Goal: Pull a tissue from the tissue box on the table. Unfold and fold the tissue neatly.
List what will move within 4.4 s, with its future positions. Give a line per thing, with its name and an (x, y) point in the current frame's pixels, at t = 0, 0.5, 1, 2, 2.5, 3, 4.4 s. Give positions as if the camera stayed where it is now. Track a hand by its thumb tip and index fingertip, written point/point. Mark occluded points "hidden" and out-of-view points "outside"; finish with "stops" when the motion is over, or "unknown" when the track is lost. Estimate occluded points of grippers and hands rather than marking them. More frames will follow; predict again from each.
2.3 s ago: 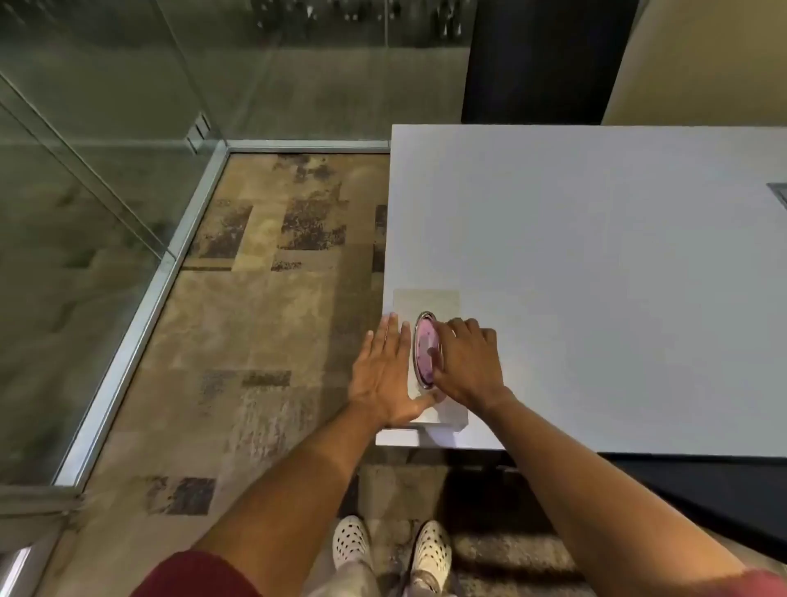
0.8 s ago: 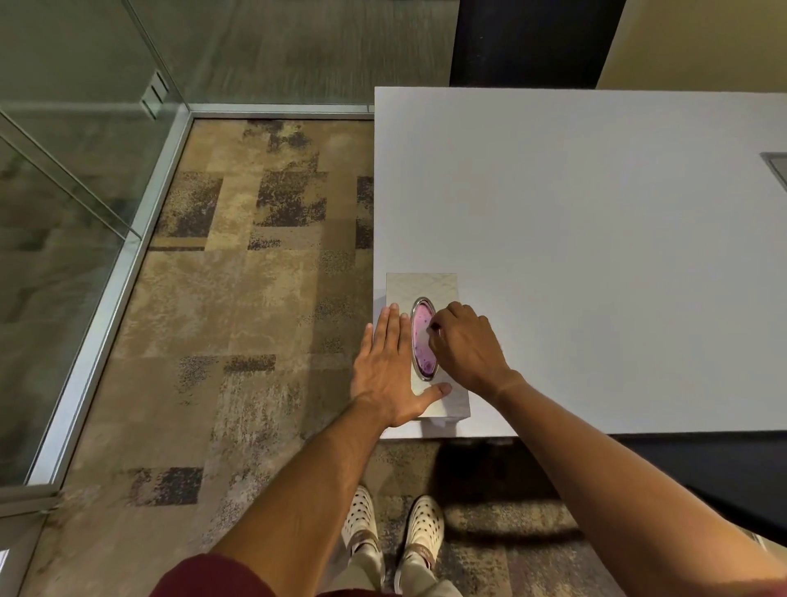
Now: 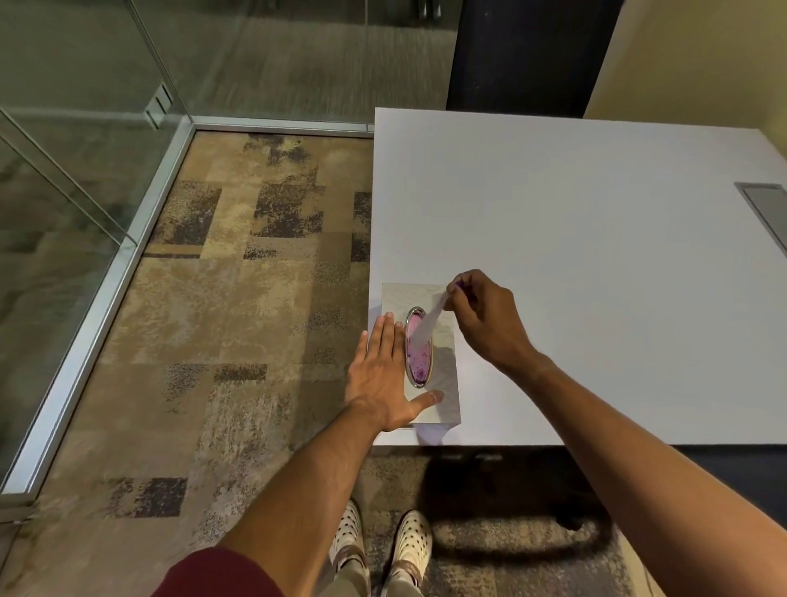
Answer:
white tissue: (429, 320) (447, 281) (455, 276) (427, 235) (462, 203) (477, 176) (460, 191)
left hand: (444, 391)/(396, 320) (444, 390)/(398, 318) (423, 271)/(401, 217) (435, 177)/(441, 175) (409, 178)/(417, 167) (412, 142)/(416, 146) (404, 150)/(409, 148)
right hand: (453, 286)/(450, 292) (474, 240)/(470, 248) (461, 207)/(452, 221) (446, 236)/(442, 224) (504, 184)/(499, 180) (506, 163)/(503, 163) (519, 183)/(514, 168)

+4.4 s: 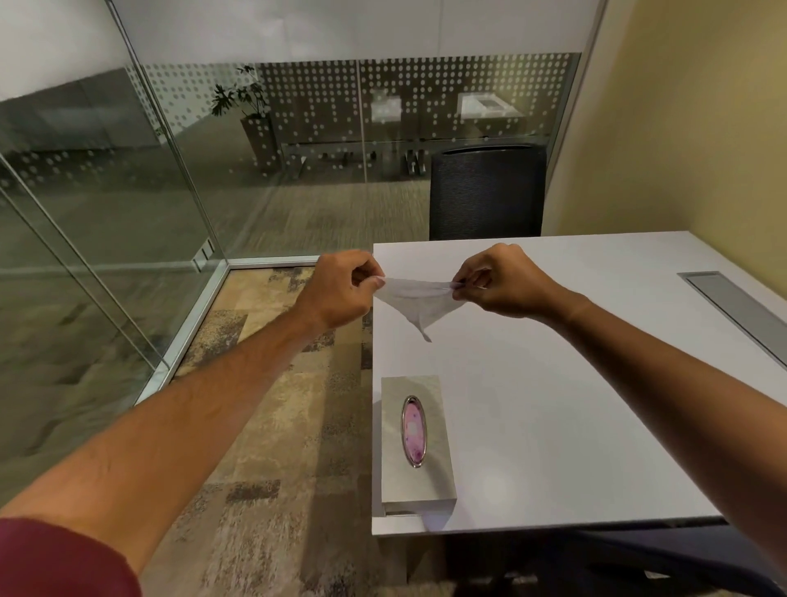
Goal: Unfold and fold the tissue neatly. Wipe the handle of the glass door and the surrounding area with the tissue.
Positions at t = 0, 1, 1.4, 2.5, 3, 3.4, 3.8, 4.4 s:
white tissue: (418, 300) (409, 303) (415, 298) (405, 312) (391, 320) (361, 314) (275, 344) outside
left hand: (379, 279)/(382, 278) (377, 265)/(376, 266) (371, 262)/(371, 264) (397, 282)/(394, 276) (384, 295)/(388, 286) (353, 361)/(328, 275) (269, 375)/(187, 296) outside
right hand: (455, 293)/(451, 284) (443, 278)/(445, 278) (451, 273)/(448, 278) (414, 288)/(400, 279) (382, 306)/(390, 292) (380, 328)/(373, 300) (301, 338)/(281, 317) outside

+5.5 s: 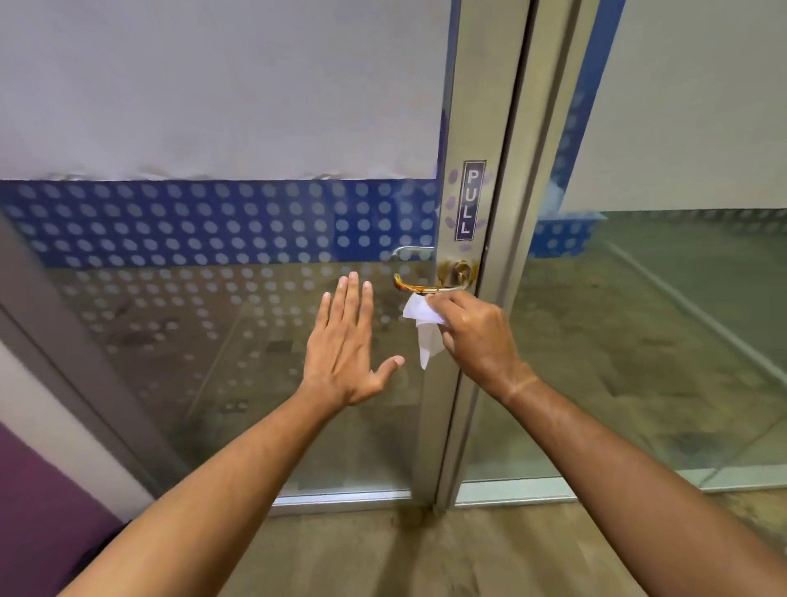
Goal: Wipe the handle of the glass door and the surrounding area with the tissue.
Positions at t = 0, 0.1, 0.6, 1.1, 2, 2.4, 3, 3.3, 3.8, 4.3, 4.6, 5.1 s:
white tissue: (425, 321) (416, 307) (400, 248) (386, 283) (387, 273) (417, 279) (392, 285) (417, 293) (436, 293) (447, 281) stops
left hand: (403, 351)/(361, 279) (395, 335)/(355, 269) (379, 297)/(355, 237) (374, 279)/(367, 231) (384, 271)/(366, 231) (381, 272)/(366, 230) (381, 272)/(366, 230) (380, 272)/(366, 229) (382, 272)/(366, 229) (384, 271)/(367, 229) (390, 270)/(375, 229) (394, 270)/(378, 230)
right hand: (447, 321)/(435, 303) (436, 305)/(425, 288) (412, 252)/(409, 235) (377, 293)/(393, 288) (383, 293)/(386, 265) (398, 293)/(392, 266) (404, 309)/(400, 280) (430, 313)/(421, 286) (452, 312)/(440, 283) (462, 310)/(449, 283) (460, 315)/(441, 285) (468, 314)/(458, 277)

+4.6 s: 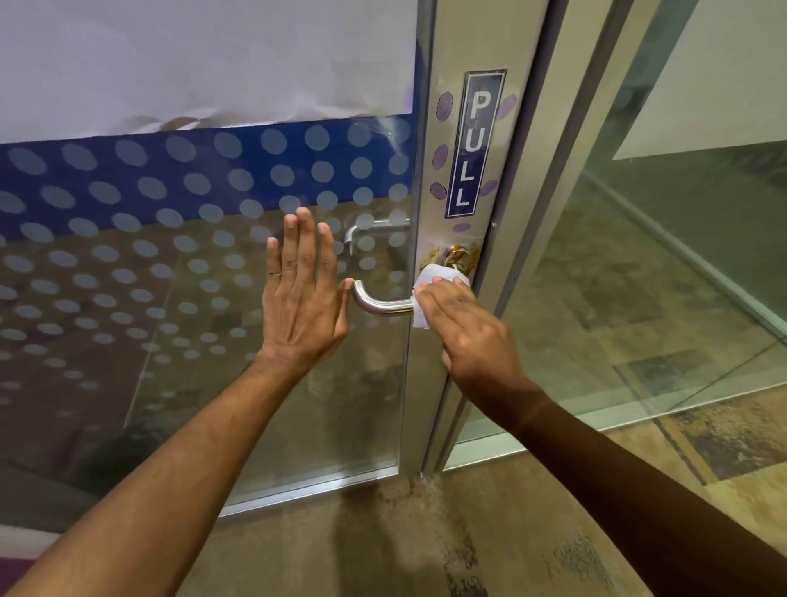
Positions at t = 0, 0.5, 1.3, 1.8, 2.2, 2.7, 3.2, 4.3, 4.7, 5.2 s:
white tissue: (434, 287) (436, 284) (450, 275) (461, 266) (503, 248) (451, 258) (455, 260) (414, 271) (417, 273) (435, 336)
right hand: (461, 335)/(430, 292) (472, 327)/(454, 274) (472, 322)/(456, 279) (472, 313)/(456, 271) (521, 254)/(525, 236) (445, 261)/(452, 252) (463, 259)/(456, 251) (415, 262)/(412, 256) (417, 258)/(414, 256) (451, 332)/(450, 319)

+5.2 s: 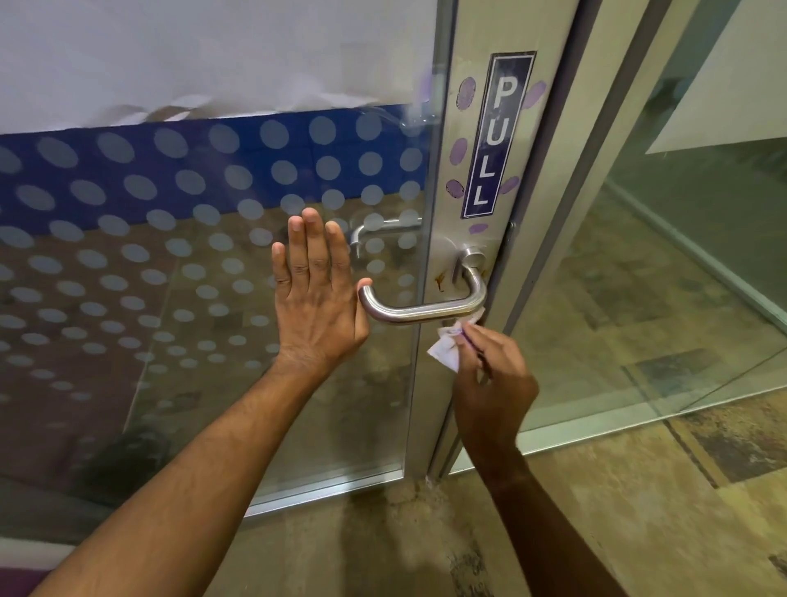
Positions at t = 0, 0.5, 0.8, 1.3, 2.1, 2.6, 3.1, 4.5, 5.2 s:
white tissue: (449, 345) (433, 287) (438, 268) (432, 294) (429, 288) (433, 288) (502, 306) (497, 261) (492, 271)
right hand: (466, 341)/(465, 327) (425, 329)/(427, 300) (401, 317)/(427, 265) (402, 343)/(409, 330) (440, 320)/(431, 285) (432, 336)/(425, 290) (502, 311)/(506, 294) (479, 288)/(492, 262) (490, 292)/(493, 266)

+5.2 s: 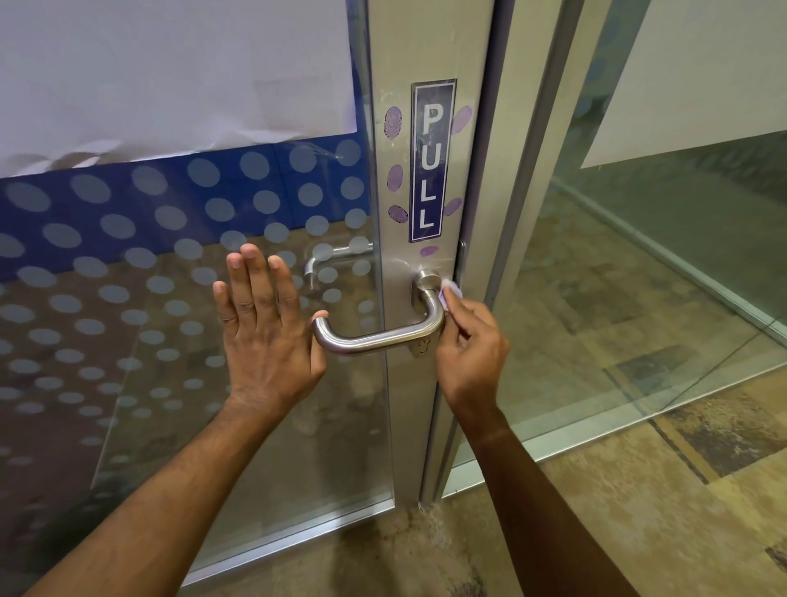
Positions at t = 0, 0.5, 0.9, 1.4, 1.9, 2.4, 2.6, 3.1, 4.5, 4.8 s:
white tissue: (450, 291) (415, 288) (414, 287) (470, 268) (432, 260) (429, 252) (427, 233) (422, 247) (471, 116) (472, 115)
left hand: (323, 307)/(264, 252) (323, 306)/(264, 251) (323, 307)/(265, 249) (292, 293)/(246, 235) (303, 262)/(236, 192) (302, 260)/(236, 194) (304, 262)/(240, 192) (306, 264)/(242, 191) stops
right hand: (450, 312)/(451, 286) (429, 300)/(404, 285) (421, 305)/(400, 290) (488, 278)/(481, 249) (423, 278)/(431, 245) (428, 263)/(434, 245) (425, 242)/(431, 224) (419, 263)/(416, 243) (461, 175)/(466, 102) (459, 197)/(464, 103)

